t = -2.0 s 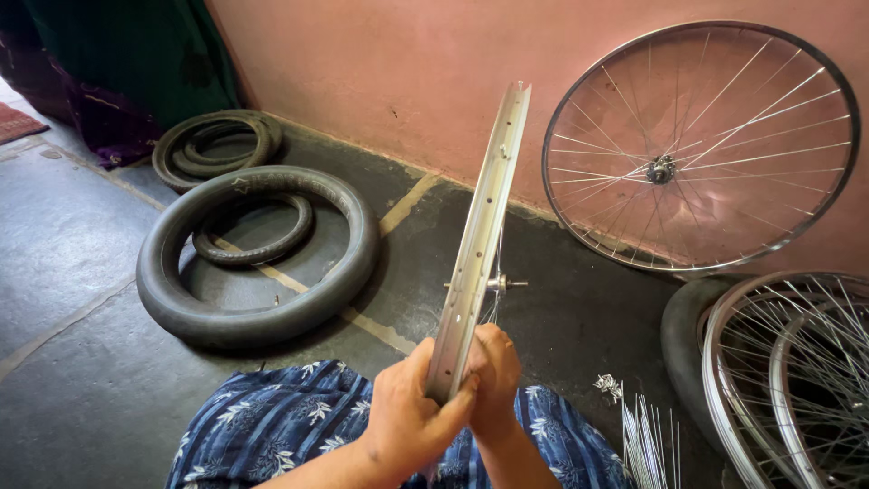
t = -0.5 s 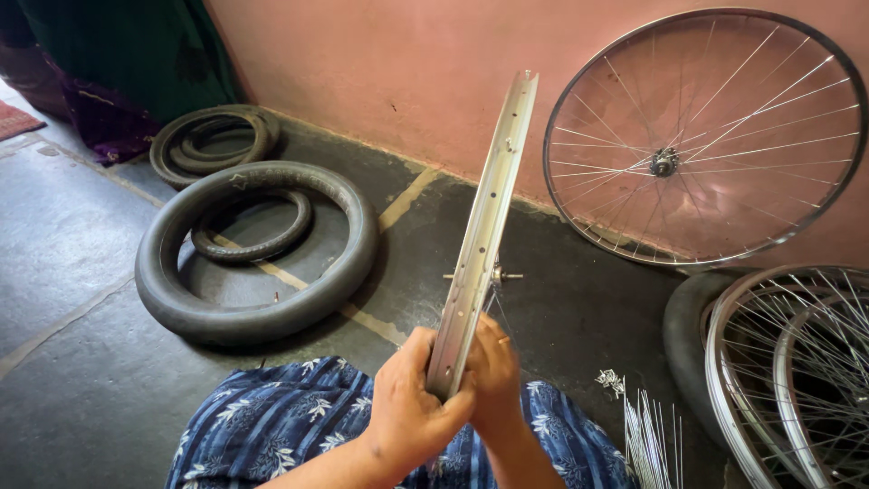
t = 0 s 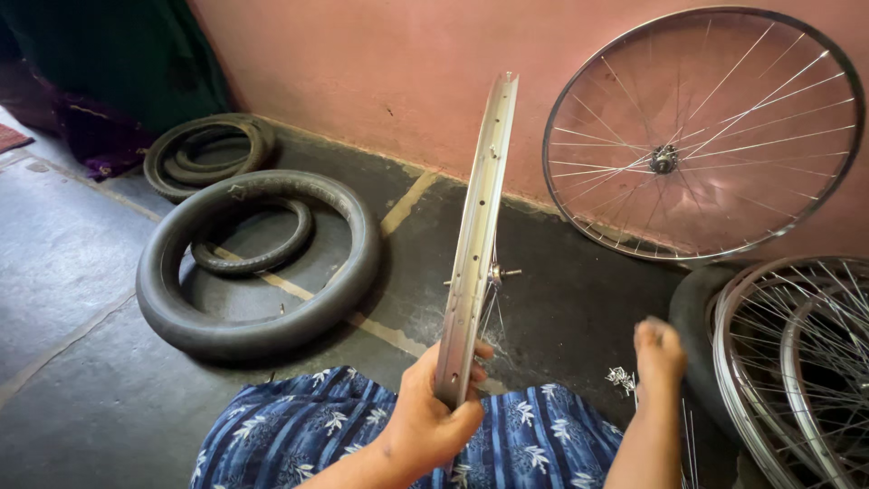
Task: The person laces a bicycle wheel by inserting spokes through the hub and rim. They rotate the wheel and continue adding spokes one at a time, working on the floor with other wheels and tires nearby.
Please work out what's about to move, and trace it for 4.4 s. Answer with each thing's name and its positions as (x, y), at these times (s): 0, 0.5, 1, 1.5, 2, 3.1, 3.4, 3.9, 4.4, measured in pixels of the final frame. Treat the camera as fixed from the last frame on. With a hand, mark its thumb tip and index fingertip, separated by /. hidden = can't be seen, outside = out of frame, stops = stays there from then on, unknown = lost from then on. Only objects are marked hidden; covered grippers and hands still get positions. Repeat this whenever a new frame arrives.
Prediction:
partly laced silver bicycle wheel: (477, 258) (456, 265) (454, 273) (458, 268) (455, 269) (474, 286) (478, 285) (481, 284) (470, 289)
small metal spoke nipple: hidden hidden hidden hidden (524, 339) (447, 383) (451, 385) (453, 386) (458, 399)
left hand: (470, 404)/(483, 358) (445, 396)/(455, 365) (453, 383)/(457, 384) (454, 387)/(457, 382) (463, 374)/(463, 356) (491, 381)/(484, 360) (496, 393)/(487, 369) (498, 390)/(488, 370) (494, 399)/(485, 377)
right hand: (636, 320)/(639, 313) (612, 381)/(625, 381) (603, 392)/(619, 387) (621, 382)/(628, 383) (523, 344)/(525, 337) (450, 387)/(456, 378) (470, 406)/(458, 386) (461, 397)/(457, 384) (476, 438)/(476, 408)

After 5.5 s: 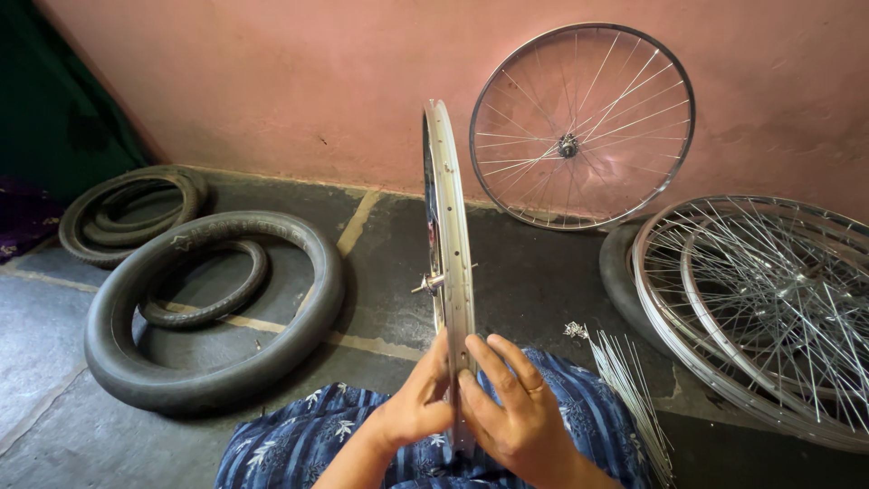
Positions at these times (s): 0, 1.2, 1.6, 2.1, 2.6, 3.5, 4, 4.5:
left hand: (448, 405)/(463, 320) (492, 386)/(482, 339) (490, 389)/(481, 343) (488, 389)/(475, 337) (485, 391)/(478, 344) (489, 393)/(481, 344) (481, 393)/(478, 354) (482, 394)/(480, 356)
right hand: (465, 398)/(465, 373) (470, 365)/(469, 352) (465, 371)/(463, 354) (462, 373)/(470, 349) (468, 374)/(464, 358) (456, 371)/(468, 362) (465, 182)/(449, 161) (463, 184)/(446, 169)

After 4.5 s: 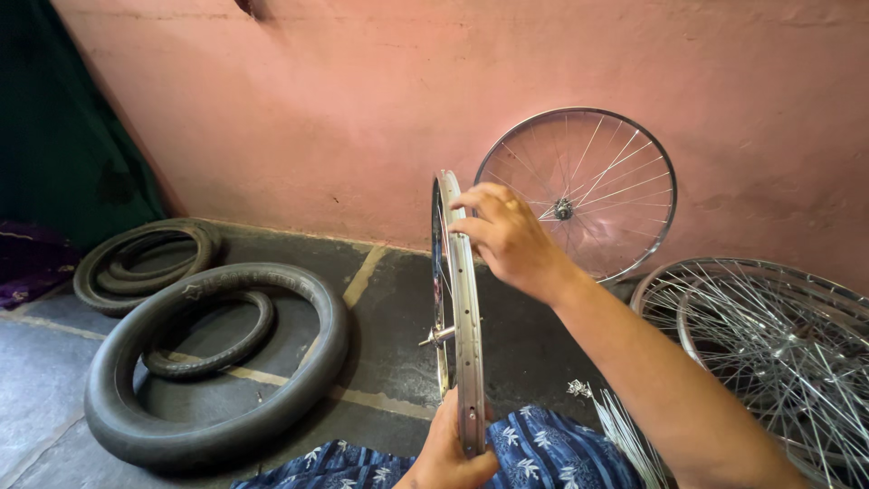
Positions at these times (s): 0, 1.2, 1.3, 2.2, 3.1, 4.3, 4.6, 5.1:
partly laced silver bicycle wheel: (459, 329) (413, 325) (410, 323) (416, 323) (417, 317) (435, 288) (440, 289) (456, 299)
thin metal spoke: hidden hidden hidden (632, 357) (598, 421) (456, 359) (470, 349) (473, 339)
left hand: (487, 452)/(484, 411) (405, 327)/(404, 275) (398, 322)/(395, 272) (401, 352)/(398, 293) (358, 348)/(371, 282) (417, 248)/(423, 212) (424, 254)/(431, 213) (439, 371)/(416, 317)
right hand: (468, 240)/(453, 226) (622, 466)/(644, 461) (624, 472)/(645, 467) (640, 415)/(634, 401) (588, 421)/(589, 404) (448, 398)/(450, 394) (442, 382)/(433, 363) (452, 366)/(447, 353)

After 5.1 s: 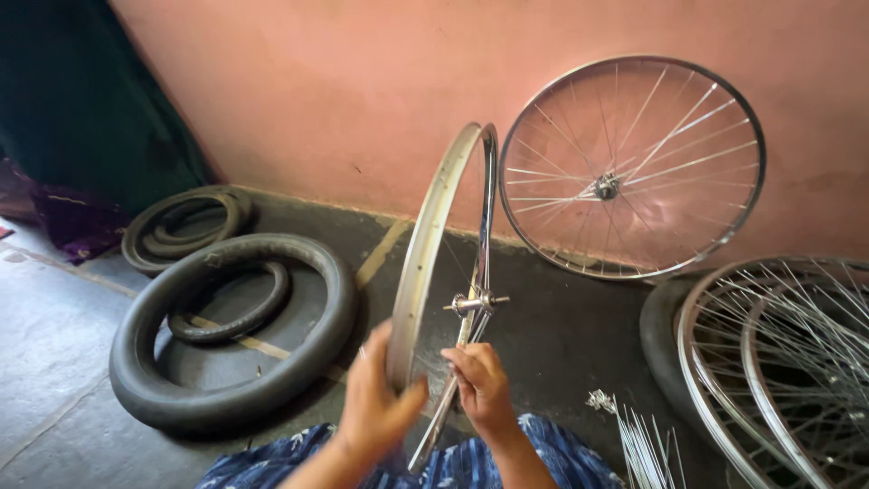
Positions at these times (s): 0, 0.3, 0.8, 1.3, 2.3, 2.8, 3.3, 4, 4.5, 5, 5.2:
partly laced silver bicycle wheel: (448, 296) (446, 293) (438, 310) (439, 314) (456, 309) (450, 311) (466, 309) (447, 314) (428, 311) stops
left hand: (421, 375)/(397, 314) (420, 393)/(418, 370) (442, 386)/(423, 370) (449, 404)/(416, 395) (461, 421)/(424, 410) (458, 424)/(421, 416) (468, 442)/(432, 426) (432, 419)/(432, 403) (422, 416)/(421, 404) (425, 429)/(420, 411) (425, 434)/(420, 416)
right hand: (450, 365)/(445, 351) (465, 359)/(459, 347) (472, 364)/(460, 351) (455, 367)/(448, 347) (459, 369)/(452, 356) (455, 375)/(447, 362) (448, 382)/(447, 375) (477, 355)/(485, 344) (598, 415)/(622, 409) (623, 405)/(619, 415) (624, 403)/(629, 408)

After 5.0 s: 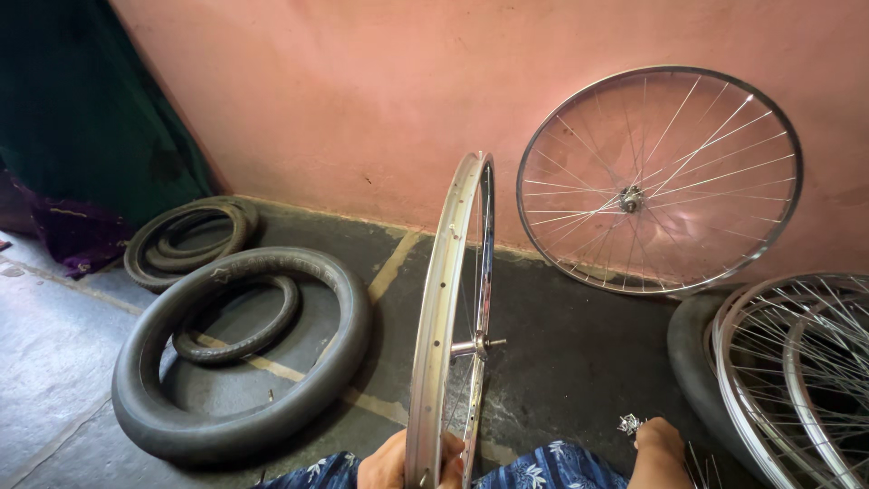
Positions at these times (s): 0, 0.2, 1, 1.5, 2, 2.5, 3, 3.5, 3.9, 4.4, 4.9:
partly laced silver bicycle wheel: (452, 336) (457, 337) (457, 331) (463, 337) (483, 348) (491, 351) (490, 350) (490, 352) (490, 352) (486, 354) (482, 352)
small metal spoke nipple: hidden hidden hidden (563, 394) (469, 466) (486, 456) (472, 474) (468, 471) (463, 482) stops
left hand: (454, 461)/(448, 442) (455, 467)/(449, 449) (459, 456)/(456, 434) (478, 445)/(476, 433) (504, 450)/(485, 432) (520, 452)/(500, 438) (504, 451)/(494, 442) (503, 455)/(494, 439) (501, 466)/(490, 449) (499, 468)/(490, 448) outside/(486, 455)
right hand: (646, 424)/(642, 434) (647, 422)/(652, 426) (646, 401)/(643, 408) (567, 401)/(566, 393) (485, 477)/(482, 462) (496, 466)/(490, 452) (485, 485)/(478, 467) outside/(468, 469) outside/(470, 470) outside/(461, 484) outside/(465, 470)

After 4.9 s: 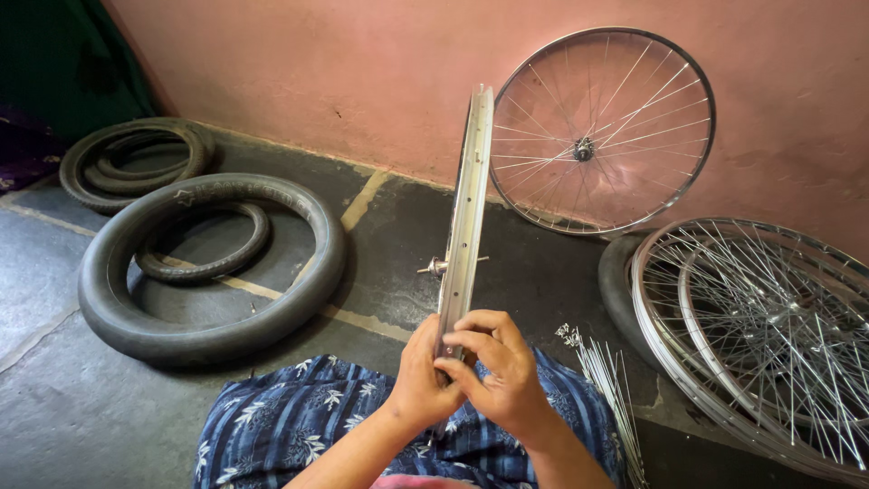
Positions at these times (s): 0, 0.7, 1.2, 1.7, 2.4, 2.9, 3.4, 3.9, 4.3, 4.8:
partly laced silver bicycle wheel: (463, 258) (448, 260) (428, 256) (415, 247) (430, 261) (405, 262) (406, 244) (387, 232) (368, 221) (380, 253)
left hand: (468, 362)/(464, 335) (454, 358)/(450, 332) (416, 359)/(418, 319) (391, 325)/(398, 277) (377, 342)/(368, 262) (437, 285)/(439, 273) (391, 239)/(386, 239) (380, 234)/(374, 233) (390, 226)/(389, 227) (401, 256)/(399, 259)
right hand: (446, 360)/(452, 339) (429, 353)/(436, 341) (428, 353)/(443, 334) (446, 331)/(460, 308) (398, 409)/(397, 351) (388, 399)/(377, 391) (362, 375)/(359, 350) (376, 374)/(364, 361) (390, 363)/(377, 360) (422, 327)/(416, 307)

